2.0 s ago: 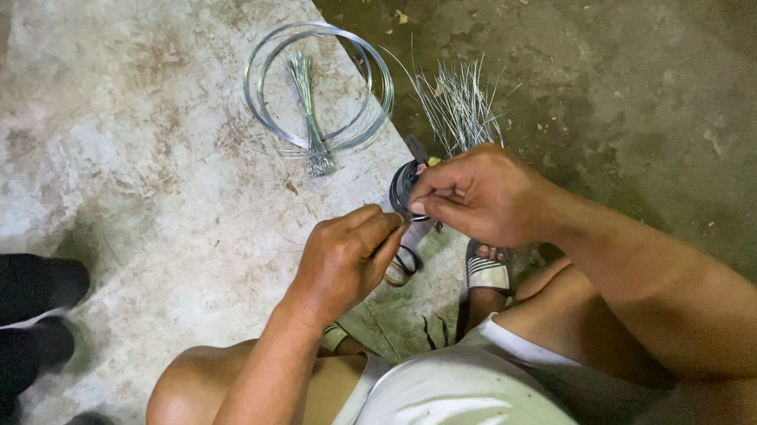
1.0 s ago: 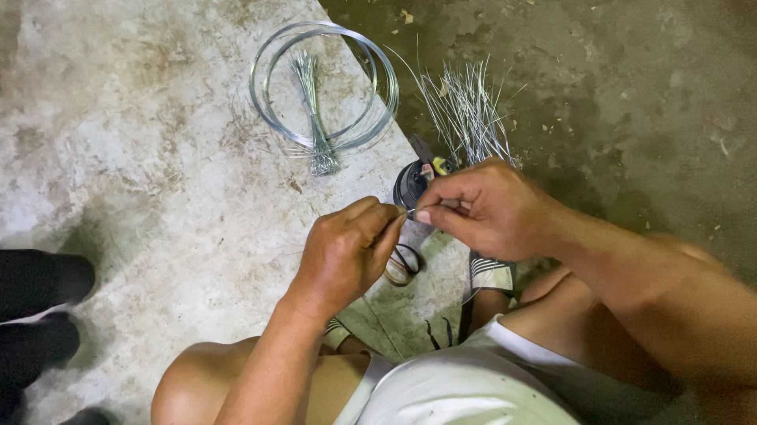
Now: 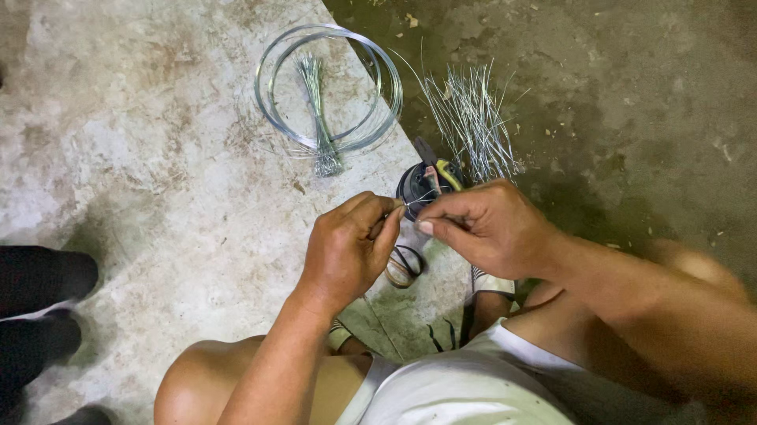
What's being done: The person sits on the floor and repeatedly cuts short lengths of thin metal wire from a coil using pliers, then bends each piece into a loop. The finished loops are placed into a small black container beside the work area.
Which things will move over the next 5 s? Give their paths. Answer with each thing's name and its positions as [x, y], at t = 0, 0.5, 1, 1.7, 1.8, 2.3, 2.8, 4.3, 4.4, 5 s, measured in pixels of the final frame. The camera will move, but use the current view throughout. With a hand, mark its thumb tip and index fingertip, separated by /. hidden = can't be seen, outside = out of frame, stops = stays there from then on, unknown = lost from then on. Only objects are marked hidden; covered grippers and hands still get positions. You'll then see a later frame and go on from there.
twisted wire strands with loop: [408, 204] [425, 232] [401, 199] [428, 232] [424, 227] [420, 224] [402, 195] [411, 180] [415, 183] [418, 170]
left hand: [399, 214]/[395, 209] [412, 240]/[411, 239] [390, 209]/[387, 206] [413, 243]/[412, 241] [410, 239]/[406, 240] [410, 234]/[406, 240] [391, 201]/[386, 208] [404, 197]/[400, 189] [404, 204]/[401, 201] [367, 209]/[365, 209]
right hand: [430, 230]/[424, 227] [424, 213]/[420, 217] [419, 226]/[410, 225] [424, 217]/[421, 222] [421, 217]/[419, 225] [416, 215]/[412, 217] [421, 225]/[409, 227] [440, 163]/[429, 173] [445, 163]/[443, 179] [501, 116]/[517, 132]

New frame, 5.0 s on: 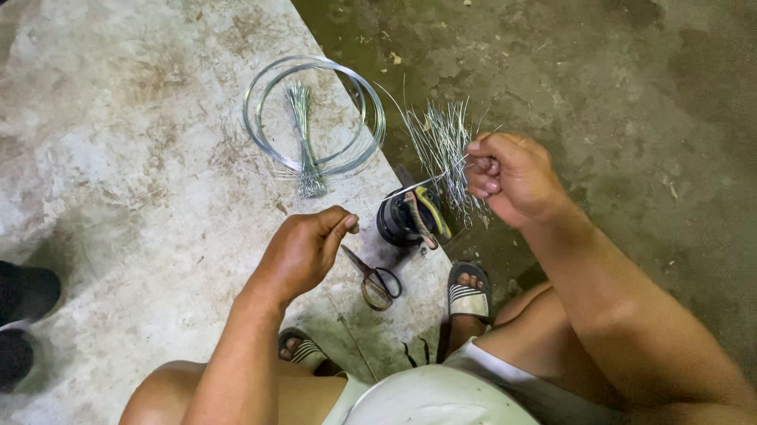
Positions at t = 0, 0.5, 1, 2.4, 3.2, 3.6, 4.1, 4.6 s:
pliers with yellow and pink handles: [418, 203] [418, 203] [418, 203] [390, 165] [340, 233] [336, 235] [349, 224] [346, 234]
twisted wire strands with loop: [402, 191] [401, 159] [374, 230] [285, 168] [331, 159] [323, 160] [278, 163] [289, 167]
left hand: [353, 226]/[351, 226] [288, 211]/[293, 214] [366, 220]/[373, 239] [301, 208]/[308, 206] [315, 214]/[312, 210] [313, 215]/[311, 212] [290, 204]/[295, 204] [300, 207]/[302, 205]
right hand: [477, 146]/[492, 161] [553, 83]/[570, 110] [388, 236]/[389, 233] [409, 196]/[415, 200] [385, 264]/[380, 273] [383, 264]/[377, 270] [397, 273]/[379, 228] [398, 275]/[365, 241]

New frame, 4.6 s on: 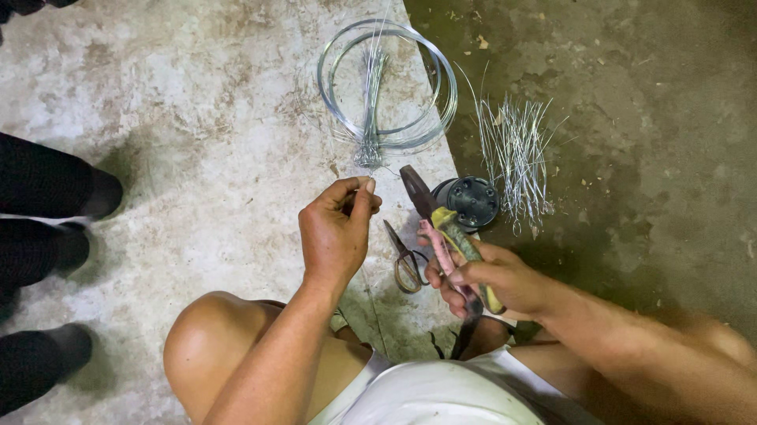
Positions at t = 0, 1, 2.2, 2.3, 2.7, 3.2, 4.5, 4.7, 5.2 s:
twisted wire strands with loop: [370, 142] [433, 154] [368, 145] [357, 140] [419, 146] [419, 156] [415, 150] stops
left hand: [371, 184]/[371, 183] [398, 205]/[394, 201] [370, 185]/[377, 184] [364, 181]/[370, 183] [372, 198]/[382, 201] [377, 205]/[389, 212] [384, 201]/[378, 198] stops
right hand: [455, 277]/[423, 233] [430, 259]/[424, 265] [447, 267]/[431, 264] [461, 267]/[442, 259] [461, 254]/[449, 240] [451, 267]/[444, 258] [441, 259]/[429, 233] [444, 259]/[430, 233] [446, 262]/[440, 253]

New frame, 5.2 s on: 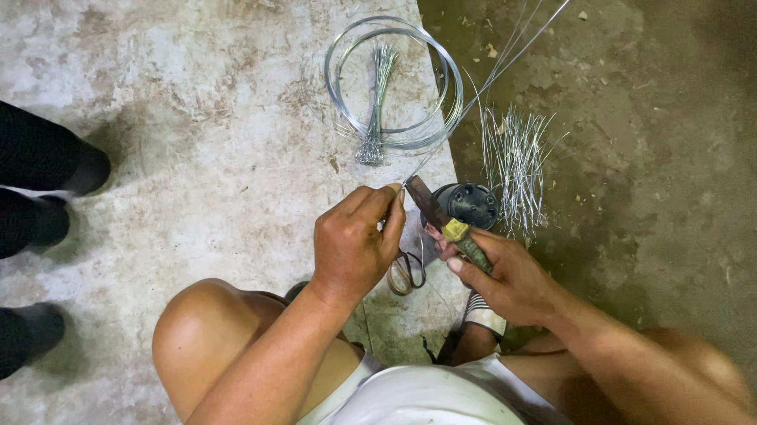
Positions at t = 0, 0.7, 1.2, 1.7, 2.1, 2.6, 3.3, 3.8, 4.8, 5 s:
pliers with yellow and pink handles: [451, 230] [452, 231] [452, 231] [456, 229] [458, 231] [460, 237] [456, 232] [462, 238] [458, 228] [463, 211]
twisted wire strands with loop: [435, 150] [437, 155] [438, 156] [439, 156] [441, 158] [443, 165] [438, 158] [442, 160] [426, 157] [406, 166]
left hand: [400, 198]/[397, 191] [400, 198]/[400, 199] [398, 197]/[405, 200] [402, 202]/[408, 200] [401, 204]/[409, 204] [402, 212]/[417, 215] [402, 213]/[398, 204] [403, 213]/[415, 219] [403, 211]/[399, 203] [398, 198]/[397, 194]
right hand: [454, 263]/[448, 254] [453, 263]/[439, 237] [452, 261]/[442, 240] [454, 261]/[446, 243] [457, 261]/[448, 243] [459, 264]/[452, 251] [458, 258]/[448, 234] [461, 269]/[455, 258] [464, 251]/[463, 231] [460, 238]/[452, 223]

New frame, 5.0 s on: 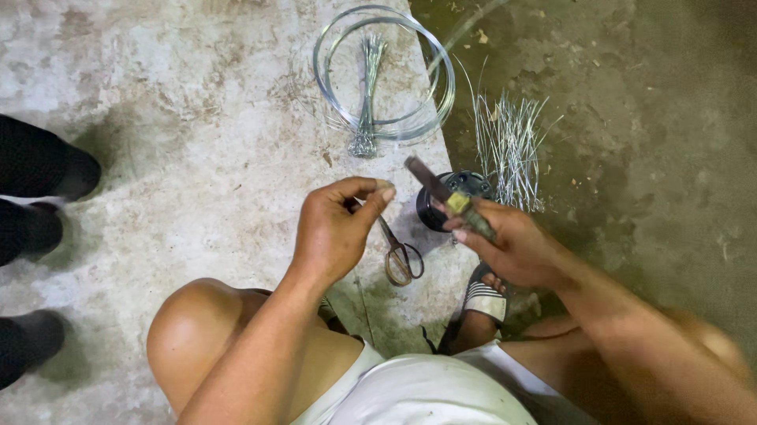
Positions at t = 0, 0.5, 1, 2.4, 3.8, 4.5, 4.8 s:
pliers with yellow and pink handles: [454, 203] [492, 165] [469, 181] [468, 189] stops
twisted wire strands with loop: [395, 159] [381, 164] [392, 168] [421, 196] [396, 186] [397, 190] [372, 192]
left hand: [388, 192]/[387, 188] [387, 187]/[390, 180] [408, 205]/[409, 196] [435, 230]/[430, 232] [406, 194]/[415, 192] [391, 183]/[405, 178] [327, 152]/[341, 148]
right hand: [452, 230]/[444, 216] [496, 193]/[504, 188] [469, 213]/[480, 192] [437, 231]/[435, 232] [446, 229]/[436, 237] [447, 226]/[442, 237] [448, 243]/[448, 244]

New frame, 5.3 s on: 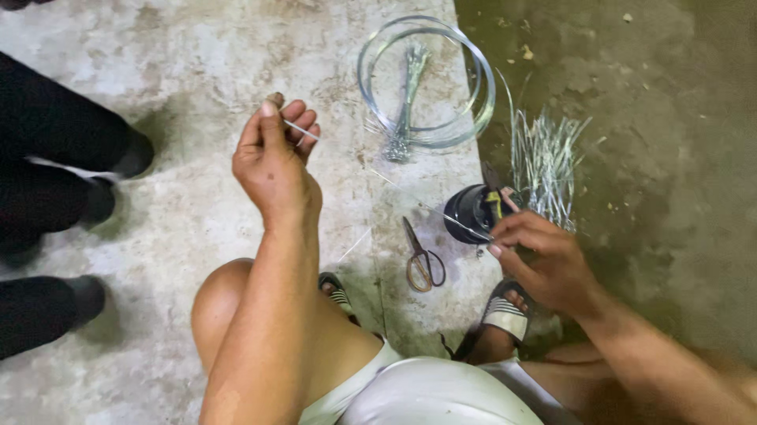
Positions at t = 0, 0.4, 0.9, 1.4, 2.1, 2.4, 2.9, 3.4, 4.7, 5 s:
twisted wire strands with loop: [381, 176] [395, 151] [421, 180] [427, 190] [559, 175] hidden hidden hidden hidden hidden
single thin wire strand: [355, 244] [355, 244] [355, 244] [355, 244] [355, 244] [369, 228] [387, 207] hidden [403, 127] [485, 191]
left hand: [263, 107]/[278, 98] [250, 101]/[266, 96] [327, 114]/[337, 109] [358, 124]/[358, 116] [372, 122]/[354, 104] [370, 116]/[355, 96] [364, 122]/[350, 103] [360, 127]/[352, 108] [362, 139]/[370, 138] [315, 131]/[325, 117]
right hand: [496, 251]/[495, 243] [544, 205]/[534, 203] [536, 200]/[549, 181] [491, 244]/[486, 235] [559, 186]/[575, 167] [434, 269]/[425, 249] [394, 202]/[395, 187] [372, 286]/[374, 285] [464, 153]/[464, 148] [529, 193]/[531, 178]

